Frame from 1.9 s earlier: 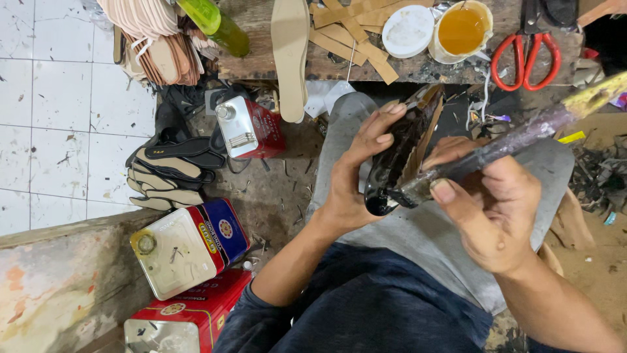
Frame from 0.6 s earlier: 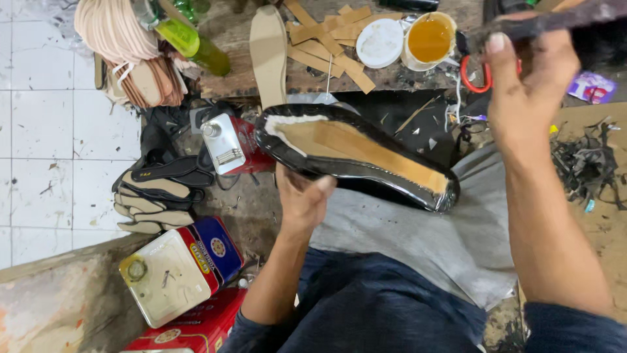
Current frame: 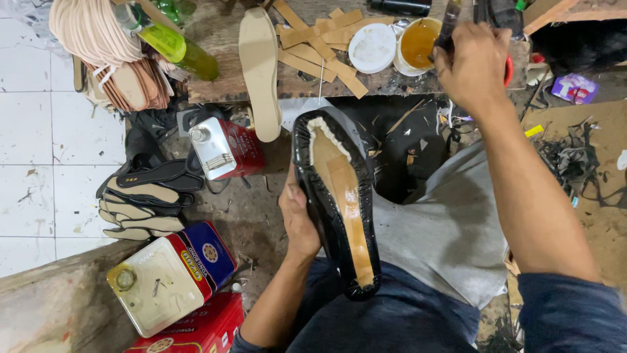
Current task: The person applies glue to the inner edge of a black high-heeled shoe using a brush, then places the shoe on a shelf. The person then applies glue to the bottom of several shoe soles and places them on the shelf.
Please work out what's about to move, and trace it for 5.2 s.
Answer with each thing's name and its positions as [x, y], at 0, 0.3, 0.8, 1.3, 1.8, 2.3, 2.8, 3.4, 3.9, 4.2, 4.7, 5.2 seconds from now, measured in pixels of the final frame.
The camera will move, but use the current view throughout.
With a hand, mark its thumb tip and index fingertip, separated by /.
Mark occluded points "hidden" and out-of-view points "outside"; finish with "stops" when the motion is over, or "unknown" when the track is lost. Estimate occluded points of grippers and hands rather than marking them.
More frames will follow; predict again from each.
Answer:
glossy black high-heeled shoe: [339, 201] [366, 194] [378, 194] [380, 197] [375, 199] [377, 203] [378, 208] stops
glue brush with yellow-tipped handle: [450, 24] [504, 30] [500, 181] [500, 177] [484, 238] [476, 239] [449, 243] [432, 246] [484, 101] [480, 108] [490, 92] [488, 76]
left hand: [289, 195]/[299, 159] [332, 201]/[323, 152] [362, 208]/[346, 148] [367, 214]/[350, 156] [366, 216]/[349, 156] [359, 212]/[348, 152] [354, 207]/[347, 147] [347, 198]/[343, 142] [352, 201]/[346, 147] [354, 205]/[348, 150] [360, 209]/[352, 153] [362, 210]/[352, 155]
right hand: [443, 57]/[455, 55] [449, 71]/[451, 60] [419, 167]/[432, 147] [423, 161]/[438, 145] [421, 192]/[421, 163] [417, 185]/[415, 168] [403, 181]/[400, 174] [395, 191]/[390, 178] [412, 165]/[408, 146] [412, 164]/[413, 142] [416, 140]/[422, 125] [421, 140]/[423, 126]

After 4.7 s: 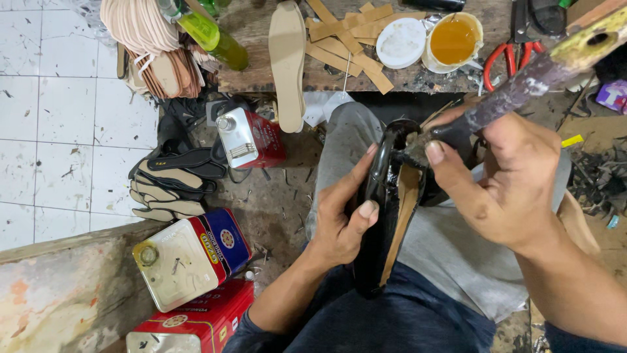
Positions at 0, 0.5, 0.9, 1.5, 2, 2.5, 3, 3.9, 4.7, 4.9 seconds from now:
glossy black high-heeled shoe: [389, 208] [390, 206] [389, 206] [384, 208] [344, 200] [337, 190] [382, 184] [381, 194] stops
glue brush with yellow-tipped handle: [519, 90] [519, 73] [515, 74] [481, 190] [507, 25] [494, 21] [500, 136] [509, 167] [503, 170] [504, 159]
left hand: [373, 205]/[370, 149] [375, 206]/[370, 150] [374, 207]/[368, 152] [361, 200]/[361, 145] [306, 179]/[332, 154] [297, 190]/[325, 157] [355, 195]/[354, 147] [356, 210]/[359, 154] stops
right hand: [437, 138]/[444, 123] [442, 138]/[445, 124] [438, 132]/[444, 123] [427, 156]/[425, 142] [489, 42]/[495, 32] [481, 54]/[495, 54] [428, 129]/[437, 111] [424, 152]/[432, 136] [432, 146]/[429, 133] [430, 154]/[429, 141]

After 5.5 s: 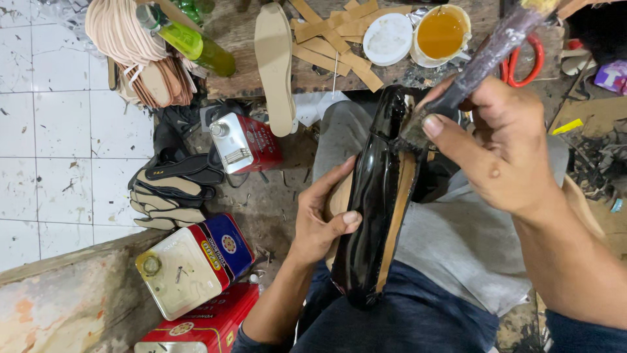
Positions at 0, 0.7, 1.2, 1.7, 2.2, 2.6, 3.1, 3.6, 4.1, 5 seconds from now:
glossy black high-heeled shoe: [380, 198] [379, 195] [374, 191] [371, 189] [368, 182] [366, 179] [361, 169] [358, 161] [358, 156] [376, 172]
glue brush with yellow-tipped handle: [475, 71] [501, 122] [486, 165] [470, 180] [457, 211] [452, 221] [448, 264] [446, 274] [426, 307] [473, 149]
left hand: [357, 217]/[351, 163] [350, 208]/[352, 156] [346, 201]/[350, 150] [345, 194]/[347, 148] [335, 186]/[338, 146] [328, 186]/[332, 144] [324, 175]/[329, 137] [323, 169]/[326, 129] [328, 160]/[328, 124] [342, 178]/[353, 134]
right hand: [434, 124]/[435, 110] [416, 134]/[426, 113] [407, 156]/[411, 142] [403, 165]/[401, 157] [392, 196]/[393, 184] [395, 199]/[392, 188] [385, 215]/[383, 211] [389, 231]/[382, 225] [386, 254]/[378, 250] [410, 188]/[410, 173]

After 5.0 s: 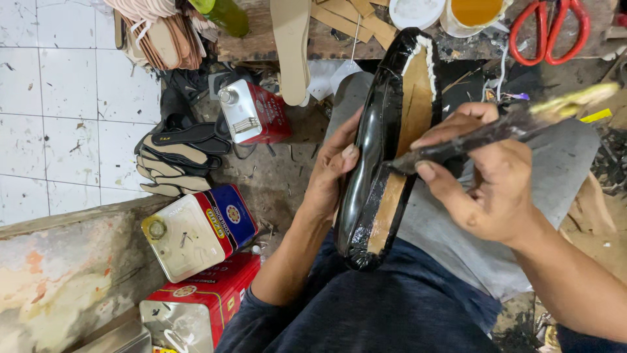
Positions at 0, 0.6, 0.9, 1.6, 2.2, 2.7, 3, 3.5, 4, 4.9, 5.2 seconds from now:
glossy black high-heeled shoe: [390, 149] [340, 158] [333, 143] [364, 125] [414, 100] [408, 106] [408, 103] [411, 111] [416, 118] [419, 150] [420, 155]
glue brush with yellow-tipped handle: [500, 128] outside outside [564, 9] [552, 177] [550, 150] [537, 175] [523, 259] [530, 245] [523, 258] [521, 260]
left hand: [355, 152]/[369, 108] [302, 157]/[326, 139] [267, 192]/[304, 137] [348, 161]/[330, 127] [395, 157]/[377, 127] [396, 160]/[379, 131] [394, 157]/[379, 129] [392, 158]/[380, 128] [399, 161]/[385, 127] [398, 178]/[395, 128] [400, 187]/[395, 129]
right hand: [426, 167]/[428, 151] [511, 24]/[523, 16] [491, 20]/[509, 16] [494, 56]/[504, 44] [454, 164]/[471, 145] [451, 155]/[468, 137] [437, 171]/[453, 152] [442, 196]/[440, 180] [437, 189]/[440, 179] [445, 202]/[438, 186] [437, 194]/[433, 187]

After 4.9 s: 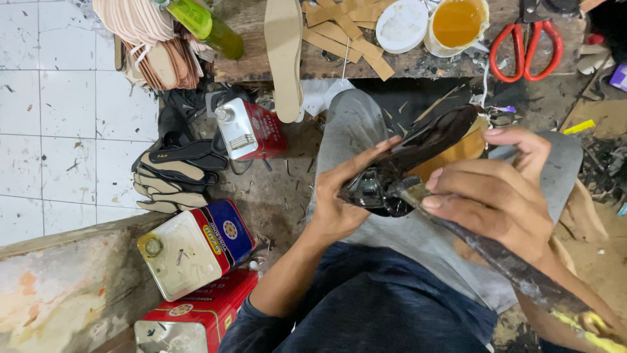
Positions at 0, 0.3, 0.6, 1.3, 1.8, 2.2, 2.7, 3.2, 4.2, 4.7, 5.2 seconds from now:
glossy black high-heeled shoe: [409, 163] [411, 168] [416, 176] [403, 184] [347, 175] [372, 175] [381, 177] [378, 177] [378, 181] [379, 182] [374, 179]
glue brush with yellow-tipped handle: [509, 265] [509, 267] [500, 268] [499, 181] [472, 6] [552, 49] [474, 164] [481, 168] [433, 210] [435, 210] [431, 222]
left hand: [391, 191]/[385, 142] [393, 199]/[385, 143] [396, 214]/[385, 145] [358, 180]/[359, 165] [308, 163]/[351, 151] [329, 160]/[372, 147] [344, 157]/[366, 134] [342, 166]/[366, 140] [343, 165]/[370, 141] [338, 161]/[372, 146] [334, 156]/[375, 158]
right hand: [434, 213]/[427, 197] [426, 205]/[423, 198] [432, 220]/[422, 198] [433, 169]/[432, 157] [469, 39]/[483, 33] [474, 79]/[480, 65] [420, 133]/[432, 117] [425, 129]/[438, 113] [420, 151]/[415, 142] [411, 151]/[403, 145] [403, 165]/[395, 157]

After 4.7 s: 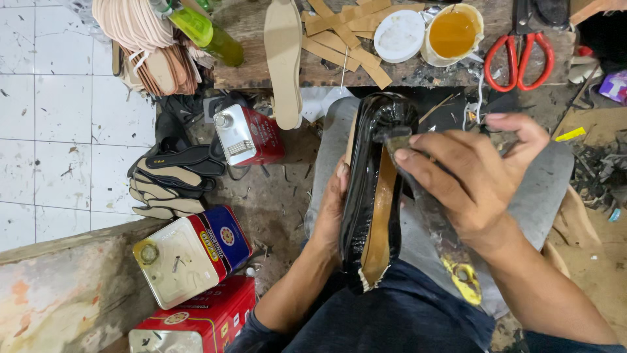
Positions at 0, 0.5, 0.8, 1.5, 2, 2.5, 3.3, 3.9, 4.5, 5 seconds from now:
glossy black high-heeled shoe: [377, 189] [371, 185] [372, 185] [367, 182] [347, 161] [411, 147] [350, 4] outside stops
glue brush with yellow-tipped handle: [434, 218] [430, 229] [424, 236] [456, 182] [391, 248] [490, 131] [500, 190] [491, 217] [511, 196] outside
left hand: [337, 168]/[371, 153] [333, 163]/[373, 165] [331, 164]/[366, 165] [330, 162]/[365, 156] [309, 135]/[346, 137] [345, 155]/[359, 124] [341, 68]/[327, 50] outside [322, 84]/[298, 62] [297, 153]/[286, 139]
right hand: [410, 159]/[402, 153] [402, 173]/[394, 165] [398, 189]/[393, 178] [405, 156]/[405, 144] [382, 230]/[369, 211] [452, 144]/[463, 101] [466, 197]/[497, 174] [456, 213]/[496, 198] [480, 200]/[522, 186] outside

